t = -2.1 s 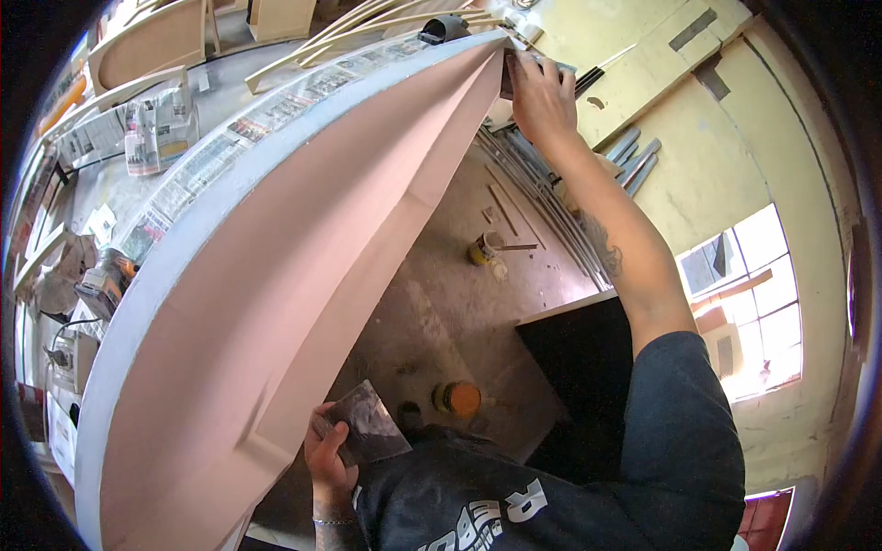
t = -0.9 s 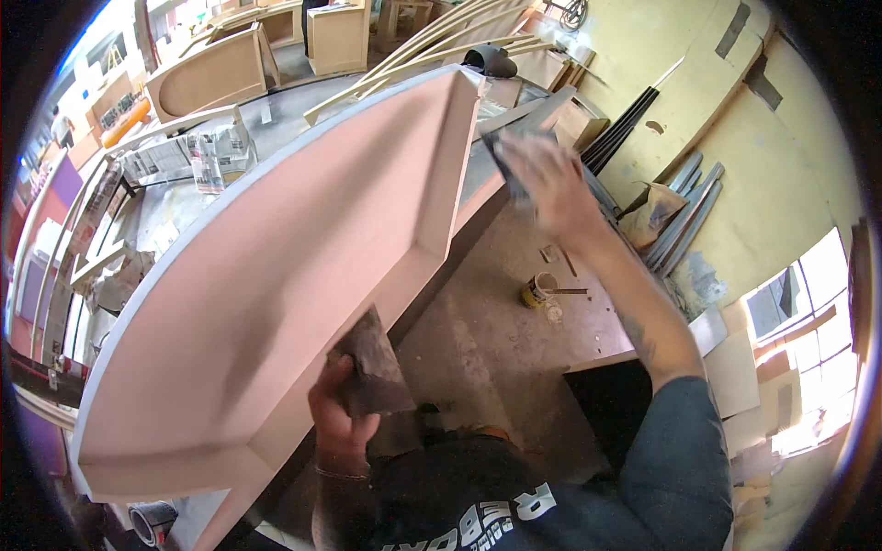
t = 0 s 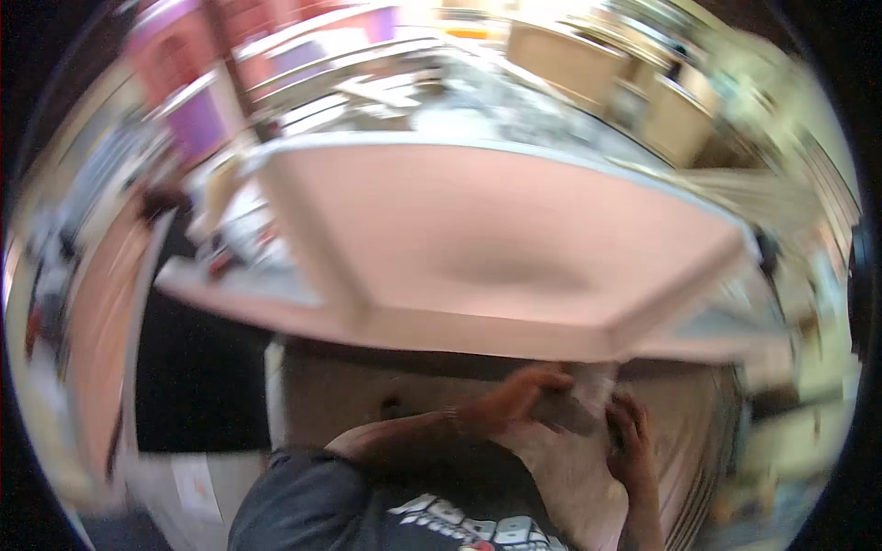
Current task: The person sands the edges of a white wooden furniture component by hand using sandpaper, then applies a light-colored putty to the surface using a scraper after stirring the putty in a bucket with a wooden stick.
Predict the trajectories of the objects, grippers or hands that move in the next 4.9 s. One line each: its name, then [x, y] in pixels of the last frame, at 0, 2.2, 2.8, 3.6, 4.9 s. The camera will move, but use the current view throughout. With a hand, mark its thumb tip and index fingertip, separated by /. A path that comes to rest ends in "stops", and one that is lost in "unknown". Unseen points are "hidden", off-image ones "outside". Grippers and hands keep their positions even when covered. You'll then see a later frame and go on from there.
putty-smeared metal scraper: [579, 395] [350, 369] [469, 363] [442, 385] [443, 379]
dark metal scraper: [615, 428] [553, 422] [533, 435] [716, 326] [730, 312]
left hand: [558, 380]/[571, 380] [319, 345]/[336, 332] [461, 335]/[482, 328] [440, 362]/[456, 361] [437, 356]/[453, 352]
right hand: [603, 430]/[607, 405] [551, 436]/[552, 405] [532, 463]/[532, 420] [693, 337]/[708, 305] [715, 315]/[727, 285]

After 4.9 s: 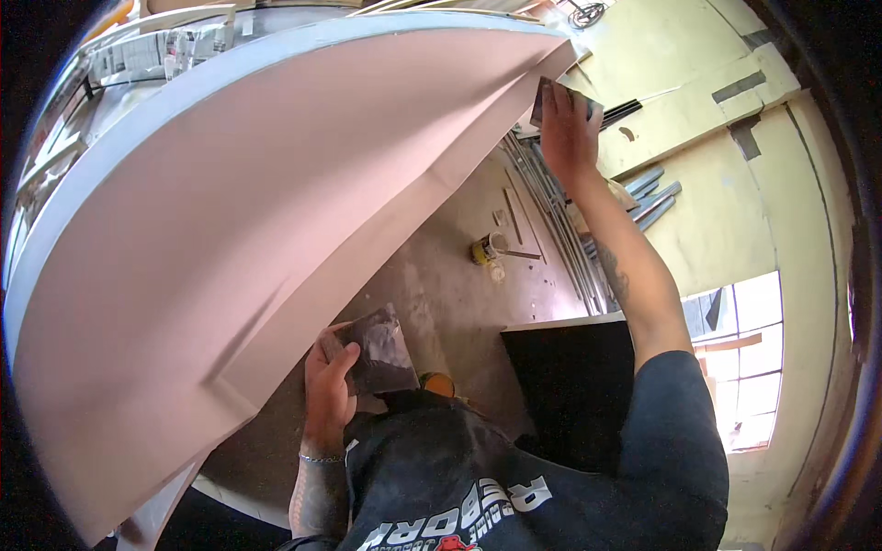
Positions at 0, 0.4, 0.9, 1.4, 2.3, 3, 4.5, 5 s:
putty-smeared metal scraper: [378, 351] [369, 350] [359, 366] [360, 363] [402, 311] [434, 259] [449, 300] [459, 371]
dark metal scraper: [564, 106] [534, 127] [566, 107] [574, 106] [456, 316] [523, 128] [470, 308] [476, 343]
left hand: [352, 341]/[351, 321] [345, 342]/[344, 320] [336, 361]/[334, 337] [339, 360]/[333, 335] [380, 298]/[390, 275] [419, 249]/[419, 231] [455, 282]/[451, 282] [442, 401]/[450, 382]
right hand: [548, 113]/[549, 86] [517, 137]/[517, 107] [546, 116]/[547, 83] [558, 112]/[559, 83] [454, 349]/[446, 309] [524, 147]/[527, 118] [474, 330]/[475, 304] [478, 355]/[464, 350]

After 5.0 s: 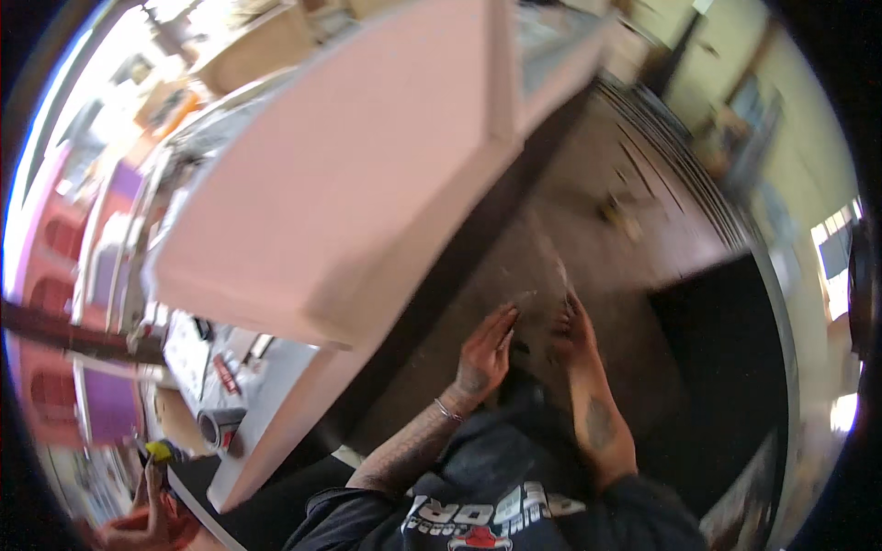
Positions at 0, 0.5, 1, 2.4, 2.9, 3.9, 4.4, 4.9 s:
putty-smeared metal scraper: [521, 302] [522, 308] [571, 293] [516, 314] [502, 338] [545, 312] [535, 315] [543, 314]
dark metal scraper: [565, 285] [554, 338] [581, 308] [560, 350] [564, 306] [553, 303] stops
left hand: [506, 332]/[512, 313] [530, 316]/[530, 301] [566, 329]/[573, 297] [522, 324]/[531, 329] [495, 334]/[492, 331] [556, 321]/[548, 302] [547, 324]/[539, 291] [554, 327]/[538, 295]
right hand: [568, 297]/[556, 295] [570, 341]/[563, 346] [588, 295]/[580, 292] [579, 358]/[580, 340] [569, 305]/[569, 309] [549, 318]/[541, 294] [550, 328]/[538, 306] [553, 324]/[544, 302]

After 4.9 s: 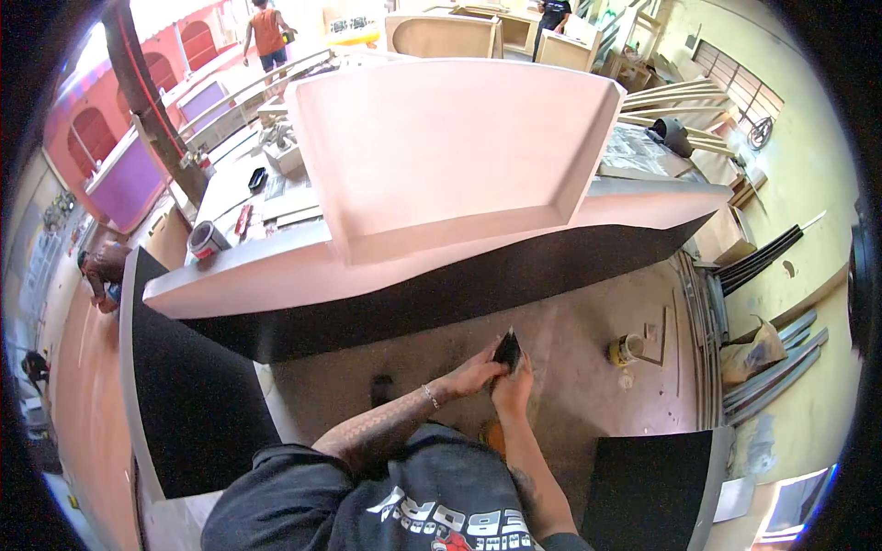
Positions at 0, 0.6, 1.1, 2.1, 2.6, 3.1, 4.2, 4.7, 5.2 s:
putty-smeared metal scraper: [504, 351] [478, 341] [474, 357] [453, 329] [508, 336] [534, 362] [575, 296] [652, 293] [669, 286]
dark metal scraper: [514, 350] [503, 361] [505, 352] [510, 356] [510, 391] [544, 374] [591, 299] [648, 312] [679, 320]
left hand: [506, 365]/[511, 335] [479, 363]/[503, 343] [469, 366]/[488, 346] [461, 356]/[473, 328] [508, 343]/[512, 335] [529, 373]/[543, 353] [569, 304]/[580, 291] [649, 302]/[661, 294] [668, 293]/[671, 285]
right hand: [506, 361]/[511, 339] [501, 364]/[508, 340] [504, 363]/[509, 340] [534, 358]/[528, 359] [524, 392]/[508, 398] [537, 388]/[557, 362] [582, 307]/[590, 287] [644, 316]/[653, 302] [679, 321]/[675, 320]

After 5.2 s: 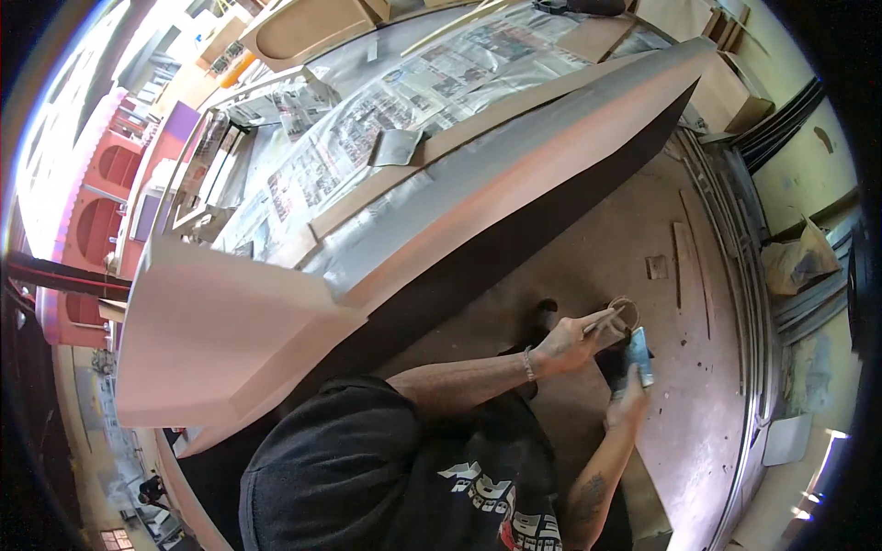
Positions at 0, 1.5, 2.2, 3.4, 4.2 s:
putty-smeared metal scraper: [604, 321] [606, 297] [597, 205] [724, 76] outside
dark metal scraper: [637, 358] [599, 361] [653, 367] [739, 136] [762, 93]
yellow putty bucket: [623, 315] [623, 315] [688, 338] [734, 103] [742, 73]
flat dark stirring stick: [640, 342] [640, 342] [715, 358] [755, 99] [742, 49]
left hand: [597, 339]/[609, 315] [603, 288]/[600, 298] [602, 187]/[590, 187] [726, 74]/[722, 75] outside
right hand: [636, 363]/[631, 357] [606, 349]/[605, 351] [669, 364]/[663, 367] [740, 121]/[743, 136] [755, 80]/[762, 89]

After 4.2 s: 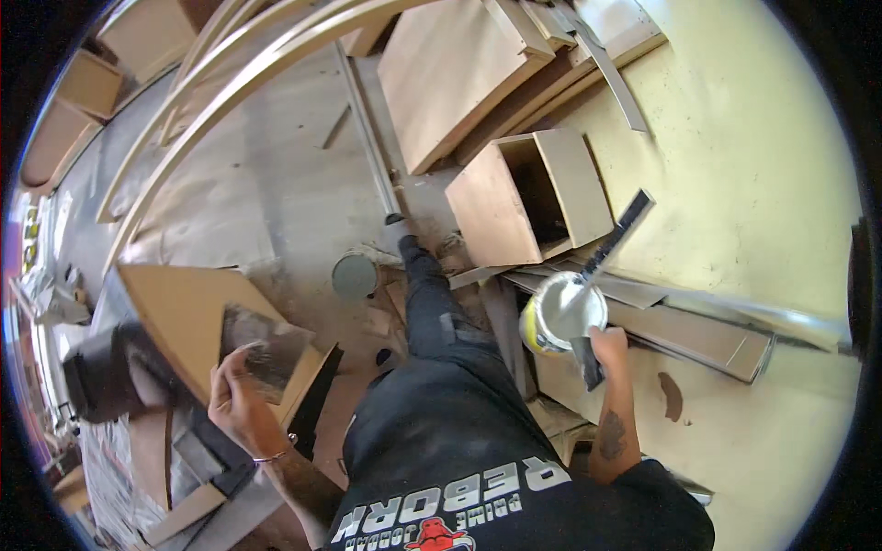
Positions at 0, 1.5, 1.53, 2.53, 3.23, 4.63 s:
putty-smeared metal scraper: [262, 351] [105, 278] [98, 281] [76, 356] [82, 430] [73, 424]
dark metal scraper: [587, 362] [336, 115] [311, 114] [121, 145] [56, 350] [105, 540]
yellow putty bucket: [562, 314] [281, 152] [257, 153] [125, 164] [67, 377] [109, 526]
flat dark stirring stick: [609, 245] [254, 58] [231, 58] [79, 187] [51, 399] outside
left hand: [242, 350]/[248, 348] [93, 308]/[98, 289] [90, 314]/[95, 294] [77, 369]/[83, 366] [90, 450]/[90, 445] [67, 415]/[72, 422]
right hand: [592, 324]/[600, 335] [292, 112]/[320, 109] [267, 114]/[294, 111] [112, 161]/[120, 155] [54, 363]/[53, 359] [111, 548]/outside

